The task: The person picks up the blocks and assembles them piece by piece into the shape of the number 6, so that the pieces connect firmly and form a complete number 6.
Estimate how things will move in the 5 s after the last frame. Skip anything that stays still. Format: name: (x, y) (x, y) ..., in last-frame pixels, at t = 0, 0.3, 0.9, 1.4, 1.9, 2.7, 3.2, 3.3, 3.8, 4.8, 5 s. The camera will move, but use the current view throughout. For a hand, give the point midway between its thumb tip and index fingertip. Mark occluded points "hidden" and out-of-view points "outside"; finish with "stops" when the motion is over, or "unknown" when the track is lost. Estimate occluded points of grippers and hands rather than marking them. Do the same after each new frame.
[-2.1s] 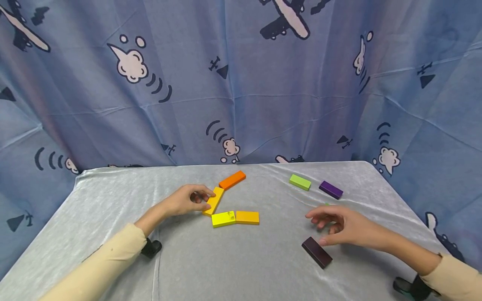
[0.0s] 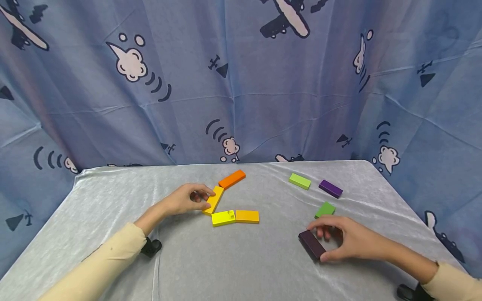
dark brown block: (312, 245) (307, 242) (297, 238) (290, 237) (280, 238) (267, 239) (266, 238) (265, 237) stops
right hand: (322, 241) (317, 239) (305, 236) (298, 234) (288, 236) (276, 238) (274, 237) stops

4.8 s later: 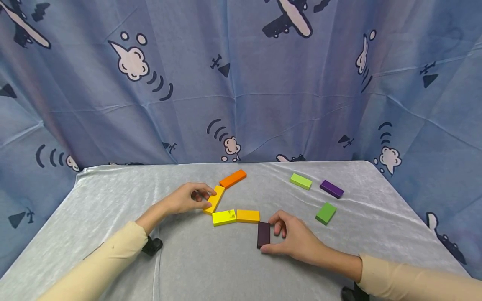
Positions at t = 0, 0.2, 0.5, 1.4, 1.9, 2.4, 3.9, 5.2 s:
right hand: (273, 235) (273, 236) (273, 236) (272, 236) (276, 235) (295, 226) (340, 208) (345, 190)

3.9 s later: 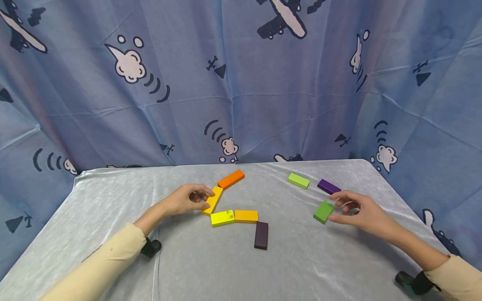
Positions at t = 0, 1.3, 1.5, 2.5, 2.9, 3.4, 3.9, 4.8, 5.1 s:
purple block: (329, 187) (329, 187) (329, 187) (330, 183) (327, 188) (316, 192) (306, 198) (285, 213) (276, 219)
right hand: (337, 206) (342, 188) (341, 190) (341, 186) (338, 190) (328, 195) (318, 199) (298, 213) (289, 221)

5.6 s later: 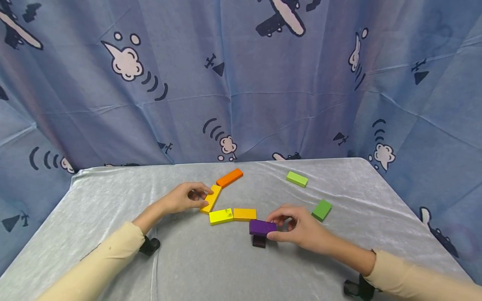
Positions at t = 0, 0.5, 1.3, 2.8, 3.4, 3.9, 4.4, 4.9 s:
purple block: (263, 228) (254, 238) (248, 247) (242, 254) (240, 251) stops
right hand: (275, 229) (266, 237) (259, 246) (252, 254) stops

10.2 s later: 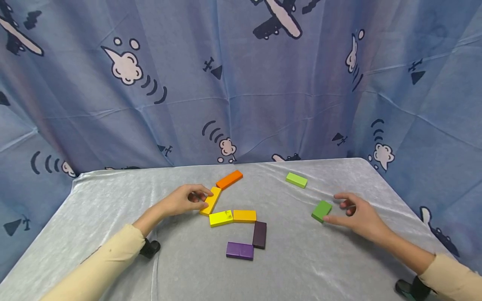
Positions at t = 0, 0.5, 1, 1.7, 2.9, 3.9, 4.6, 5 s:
green block: (322, 211) (322, 211) (321, 210) (310, 195) (249, 210) (214, 222) (203, 226) (202, 227)
right hand: (336, 206) (332, 212) (331, 211) (321, 195) (260, 210) (224, 220) (214, 225) (212, 224)

